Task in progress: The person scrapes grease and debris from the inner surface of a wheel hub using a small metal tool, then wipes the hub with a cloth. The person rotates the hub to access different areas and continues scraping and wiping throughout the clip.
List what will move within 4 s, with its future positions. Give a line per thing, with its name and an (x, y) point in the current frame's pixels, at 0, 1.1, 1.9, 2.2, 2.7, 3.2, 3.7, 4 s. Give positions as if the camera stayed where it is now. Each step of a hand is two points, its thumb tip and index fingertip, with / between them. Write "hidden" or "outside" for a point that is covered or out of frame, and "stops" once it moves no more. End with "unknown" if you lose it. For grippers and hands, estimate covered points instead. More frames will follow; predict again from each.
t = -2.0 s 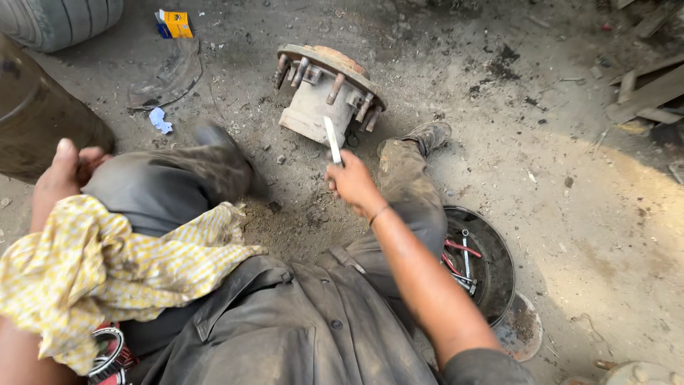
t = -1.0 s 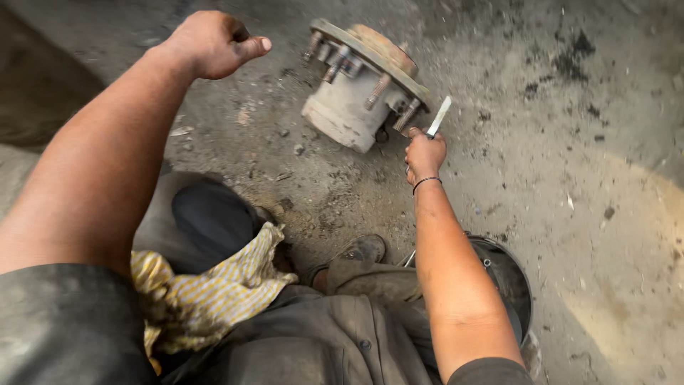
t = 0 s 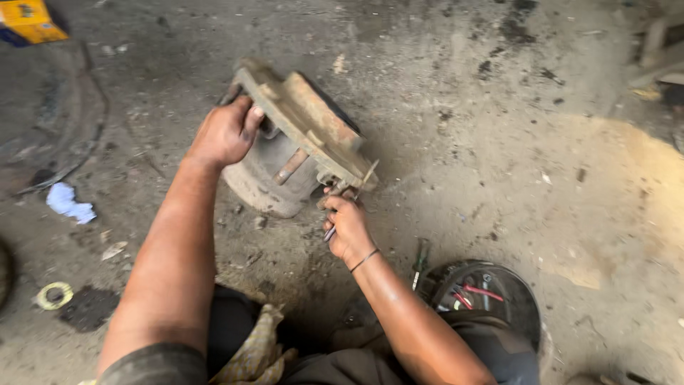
rusty studded wheel hub: (296, 139) (277, 126) (286, 125) (290, 126) (299, 132) (308, 135) (311, 142) (318, 149)
small metal scraper knife: (351, 201) (332, 161) (370, 197) (324, 176) (385, 188) (332, 167) (347, 205) (353, 214)
left hand: (264, 108)/(255, 104) (240, 86)/(238, 81) (242, 91)/(244, 88) (242, 90)/(246, 87) (246, 96)/(253, 98) (258, 101)/(248, 98) (269, 133)/(267, 129) (276, 139)/(271, 133)
right hand: (328, 198)/(329, 190) (336, 159)/(346, 159) (382, 199)/(383, 200) (350, 173)/(351, 178) (396, 199)/(397, 197) (344, 188)/(344, 174) (345, 234)/(354, 199) (346, 238)/(354, 206)

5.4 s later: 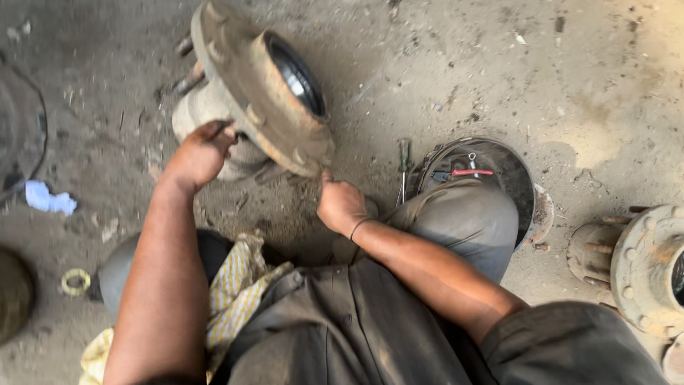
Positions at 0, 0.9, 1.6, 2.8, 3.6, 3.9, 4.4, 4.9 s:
rusty studded wheel hub: (254, 96) (256, 101) (256, 99) (253, 102) (258, 94) (255, 98) (239, 109) (234, 112)
small metal scraper knife: (324, 171) (338, 159) (349, 164) (311, 185) (328, 207) (306, 174) (297, 161) (311, 153)
right hand: (326, 208)/(325, 173) (337, 192)/(339, 162) (334, 193)/(339, 172) (313, 194)/(310, 176) (313, 188)/(310, 191) (308, 186)/(306, 187) (317, 181)/(320, 175) (325, 164)/(320, 157)

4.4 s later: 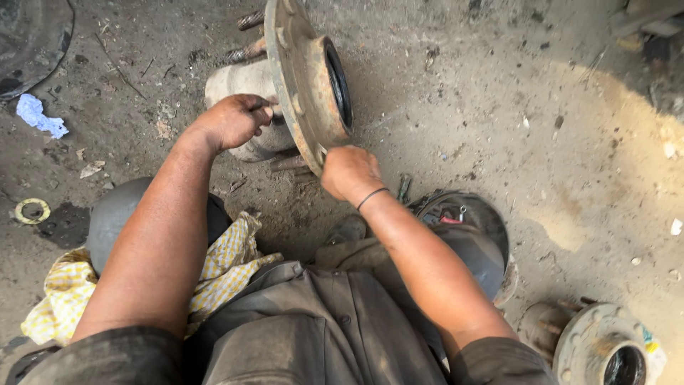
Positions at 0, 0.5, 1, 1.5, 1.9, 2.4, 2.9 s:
small metal scraper knife: (324, 155) (334, 153) (336, 151) (344, 95) (345, 104) (352, 102) (318, 38)
right hand: (338, 179)/(339, 174) (345, 167)/(340, 159) (348, 163)/(342, 157) (357, 107)/(354, 110) (359, 114)/(361, 114) (373, 119)/(372, 116) (346, 55)/(330, 39)

